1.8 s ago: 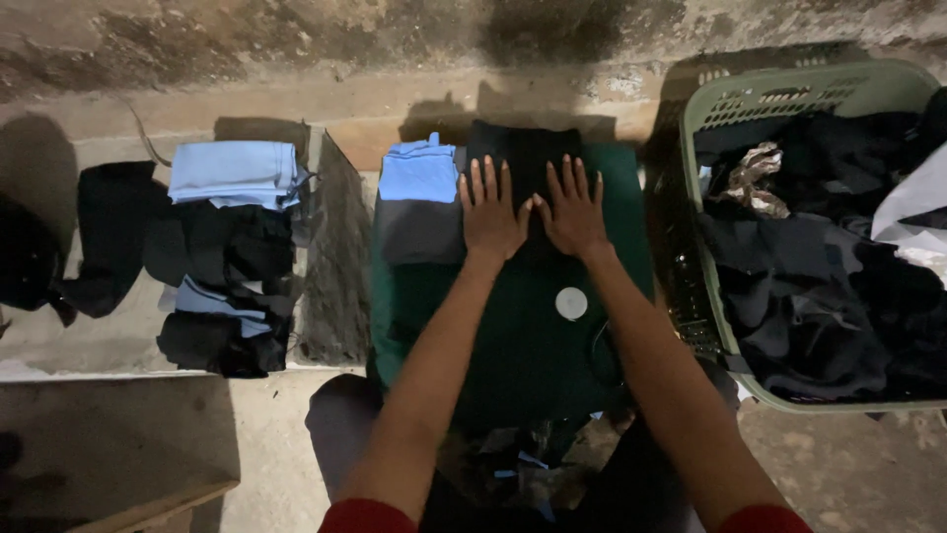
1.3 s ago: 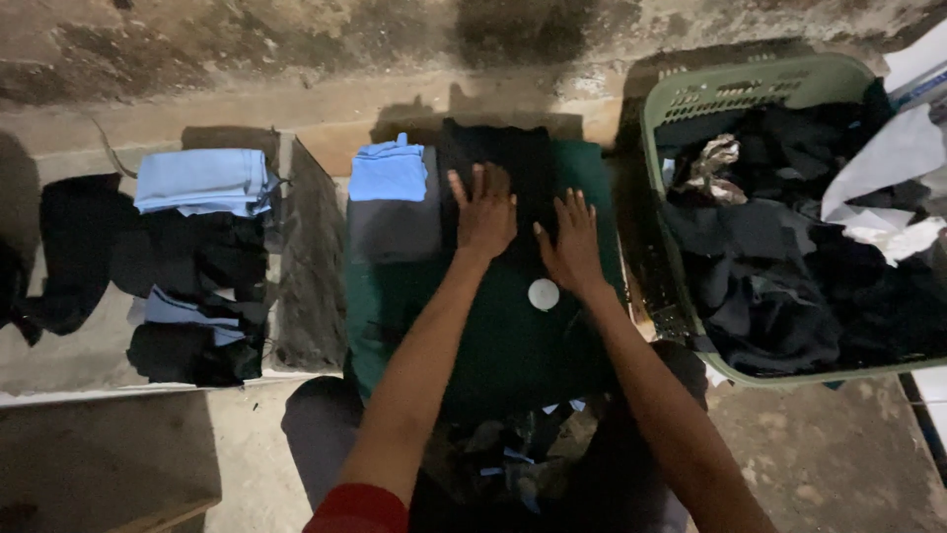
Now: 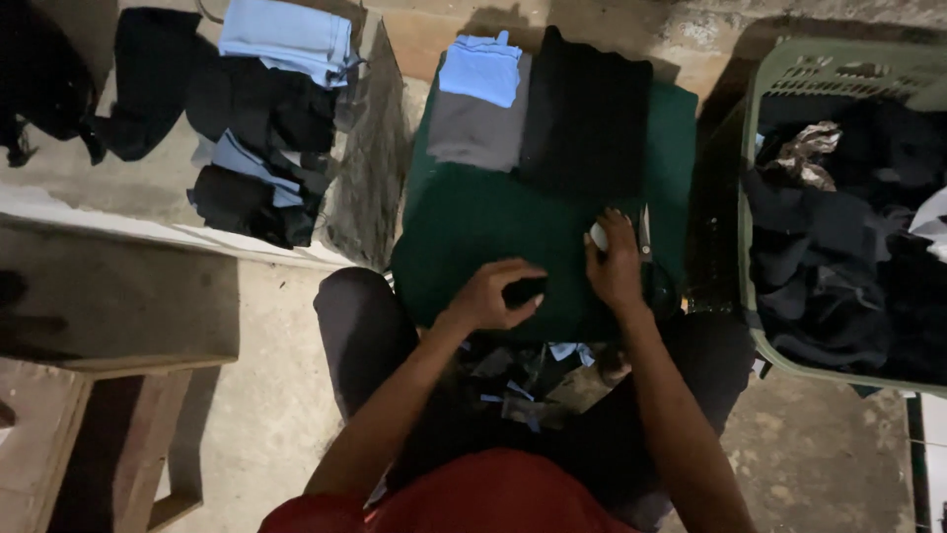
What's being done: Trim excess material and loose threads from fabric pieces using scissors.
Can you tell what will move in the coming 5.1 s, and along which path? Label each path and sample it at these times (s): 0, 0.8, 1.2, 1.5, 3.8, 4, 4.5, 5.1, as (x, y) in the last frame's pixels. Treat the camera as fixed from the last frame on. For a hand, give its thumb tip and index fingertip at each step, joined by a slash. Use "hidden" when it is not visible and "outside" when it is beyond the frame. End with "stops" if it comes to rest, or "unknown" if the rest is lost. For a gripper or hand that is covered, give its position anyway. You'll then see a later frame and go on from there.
loose black fabric piece: hidden hidden hidden hidden (944, 184) outside (872, 279) (857, 287)
left hand: (538, 293)/(546, 272) (568, 357)/(569, 354) (551, 305)/(549, 292) (573, 359)/(569, 347) (616, 293)/(609, 254) (726, 315)/(726, 288) (896, 282)/(863, 261) (893, 294)/(895, 258)
right hand: (586, 237)/(596, 219) (587, 237)/(595, 219) (590, 240)/(600, 225) (589, 240)/(603, 220) outside/(933, 214) outside (784, 371)/(777, 361) outside/(928, 265)

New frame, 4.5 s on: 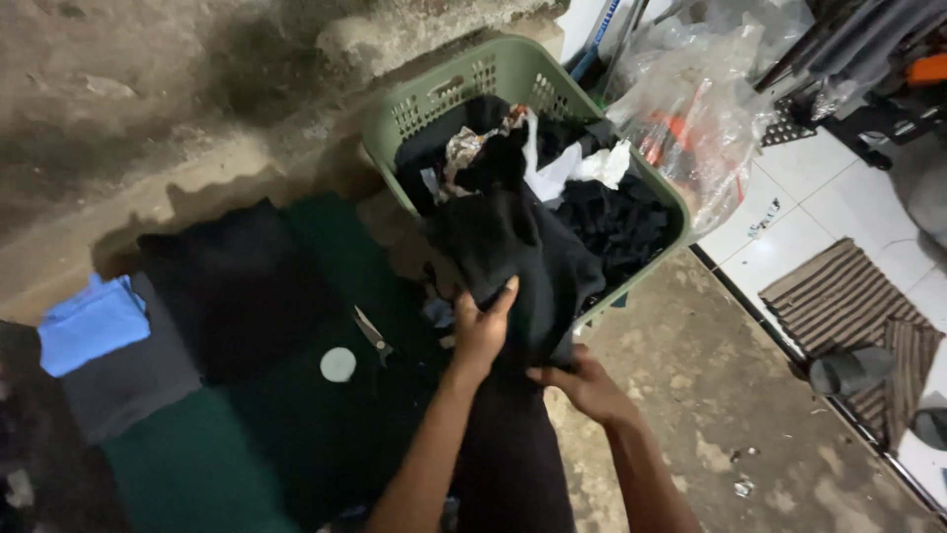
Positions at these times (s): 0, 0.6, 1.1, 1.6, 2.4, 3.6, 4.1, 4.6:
loose black fabric piece: (518, 266) (482, 309) (315, 412) (214, 502) (229, 511) (273, 496) (270, 504) (272, 509)
left hand: (517, 271)/(500, 261) (462, 337)/(452, 300) (262, 504)/(244, 462) outside/(142, 517) outside (291, 521)/(275, 448) outside/(256, 476) outside/(255, 472)
right hand: (532, 371)/(526, 364) (553, 240)/(532, 237) (425, 280)/(408, 267) (282, 389)/(247, 409) (264, 411)/(272, 412) (346, 468)/(334, 448) (300, 467)/(307, 422) (306, 437)/(311, 400)

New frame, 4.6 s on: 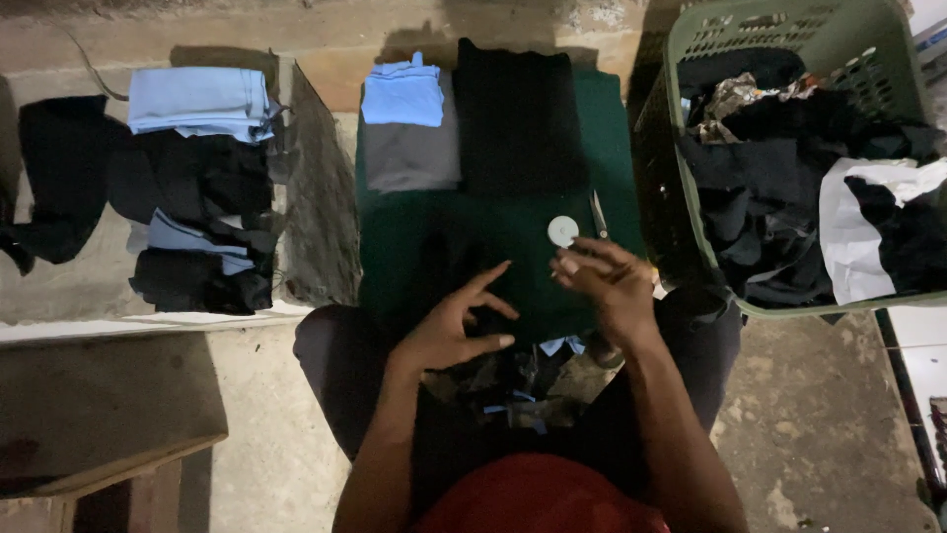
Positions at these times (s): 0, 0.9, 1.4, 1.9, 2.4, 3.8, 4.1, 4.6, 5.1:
loose black fabric piece: (511, 303) (527, 316) (530, 294) (527, 311) (477, 304) (486, 292) (484, 316) (476, 295) (495, 286)
left hand: (509, 342)/(511, 268) (516, 334)/(529, 289) (503, 258)/(495, 243) (489, 278)/(516, 257) (496, 301)/(484, 261) (475, 299)/(487, 300) (477, 314)/(480, 309) (444, 274)/(454, 262) (472, 287)/(478, 263)
right hand: (563, 263)/(572, 237) (561, 294)/(565, 295) (583, 255)/(578, 261) (551, 274)/(544, 281) (547, 277)/(506, 309) (498, 293)/(525, 297) (485, 318)/(471, 282) (505, 273)/(495, 254) (552, 258)/(531, 273)

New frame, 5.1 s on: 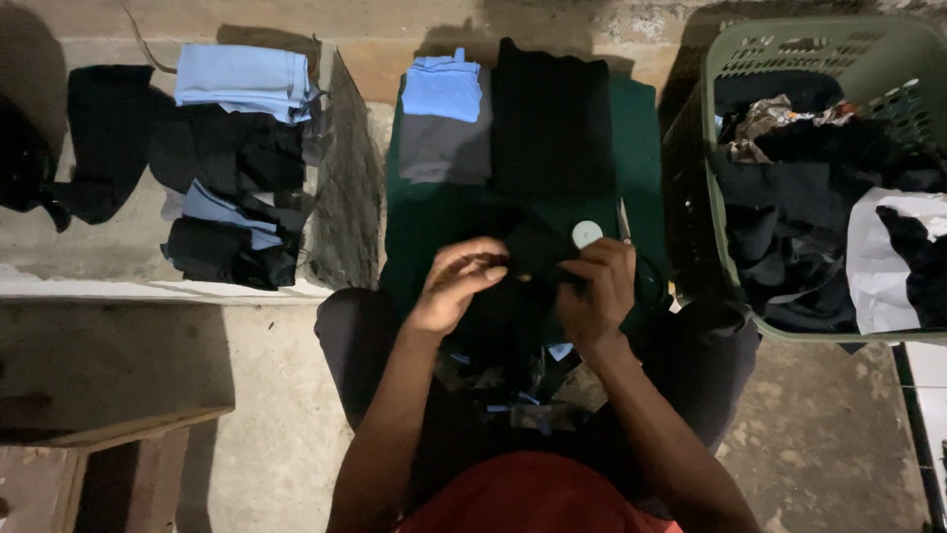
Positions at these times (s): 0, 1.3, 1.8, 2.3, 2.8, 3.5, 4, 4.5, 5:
loose black fabric piece: (525, 274) (547, 271) (542, 270) (541, 280) (528, 278) (510, 284) (502, 292) (510, 283) (516, 294)
left hand: (503, 273)/(510, 250) (533, 306)/(541, 269) (539, 299)/(530, 283) (525, 299)/(530, 255) (494, 315)/(497, 277) (473, 330)/(486, 271) (467, 320)/(479, 229) (454, 322)/(465, 226) (462, 335)/(469, 282)
right hand: (586, 251)/(563, 264) (602, 233)/(604, 227) (572, 247)/(563, 234) (577, 248)/(572, 253) (583, 256)/(582, 248) (585, 281)/(578, 255) (527, 312)/(522, 293) (564, 247)/(559, 245) (548, 255)/(549, 252)

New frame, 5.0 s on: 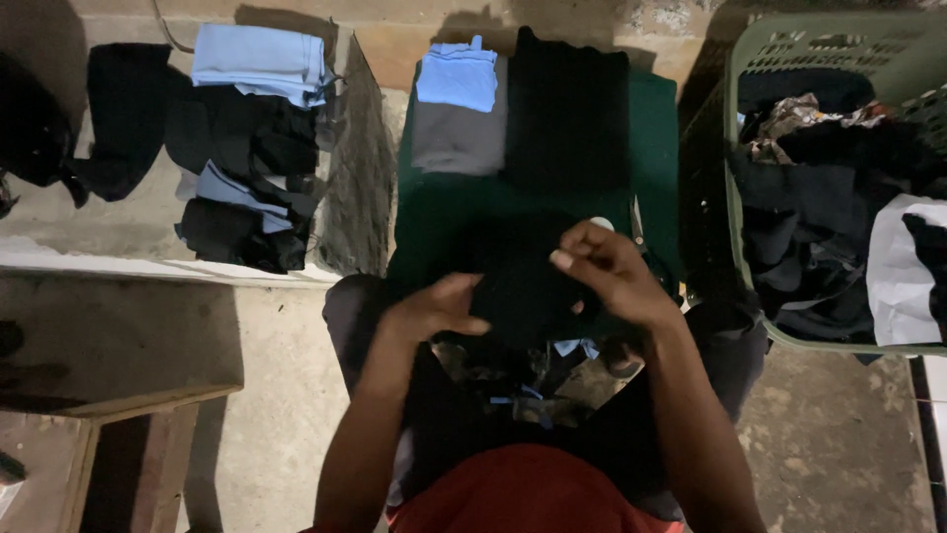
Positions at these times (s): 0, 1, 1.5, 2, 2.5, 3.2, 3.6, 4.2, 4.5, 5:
loose black fabric piece: (525, 289) (530, 273) (530, 273) (523, 267) (515, 269) (508, 269) stops
black-handled scissors: (639, 241) (641, 247) (640, 246) (722, 233) (537, 355) (542, 364) (526, 356) (516, 347) stops
left hand: (469, 327)/(479, 274) (507, 301)/(493, 326) (492, 298)/(482, 330) (475, 285)/(461, 269) (446, 292)/(448, 271) (462, 300)/(474, 312) (463, 304)/(475, 297) (460, 324)/(458, 340) (464, 324)/(458, 343) (470, 316)/(461, 345)
right hand: (560, 251)/(561, 248) (629, 273)/(653, 261) (629, 273)/(665, 261) (664, 249)/(684, 264) (570, 362)/(534, 380) (552, 375)/(536, 352) (533, 367)/(520, 352) (513, 355)/(498, 369) (520, 351)/(516, 375) (523, 349)/(515, 373)

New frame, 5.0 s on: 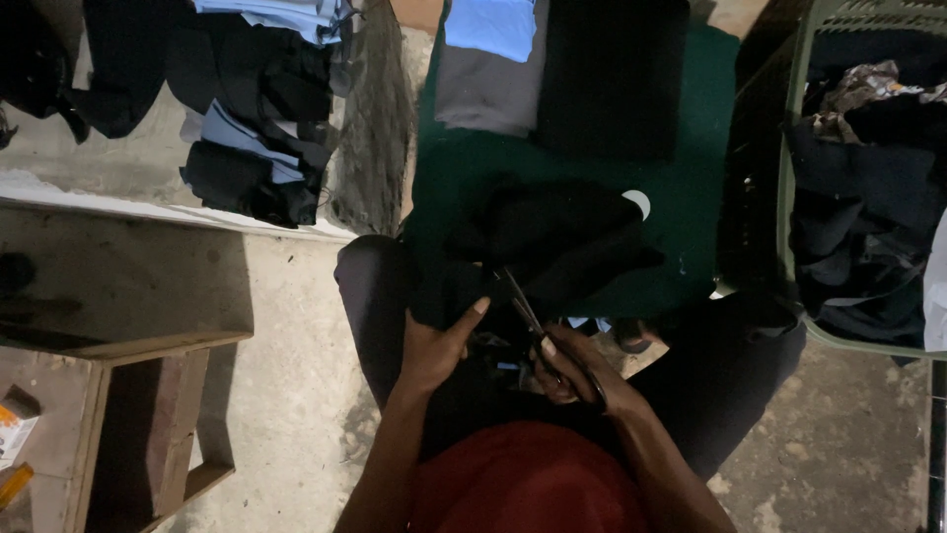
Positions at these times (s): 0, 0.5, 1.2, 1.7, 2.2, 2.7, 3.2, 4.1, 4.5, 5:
loose black fabric piece: (536, 246) (534, 248) (533, 248) (530, 258) (528, 275) (497, 353) (483, 382) (572, 382) (571, 224) (591, 77)
black-handled scissors: (537, 330) (538, 331) (538, 325) (607, 285) (649, 271) (650, 307) (662, 339) (595, 367) (642, 278) (671, 158)
left hand: (492, 297)/(480, 327) (492, 299)/(478, 324) (487, 296)/(477, 322) (524, 304)/(527, 283) (522, 314)/(521, 284) (491, 377)/(488, 370) (475, 405)/(466, 385) (595, 399)/(630, 308) (604, 232)/(605, 119) (626, 83)/outside
right hand: (545, 333)/(534, 357) (544, 334)/(534, 351) (539, 326)/(536, 347) (536, 302)/(561, 323) (541, 275)/(580, 323) (542, 323)/(577, 336) (538, 353)/(575, 363) (593, 398)/(545, 382) (650, 318)/(578, 295) (678, 199)/(602, 194)

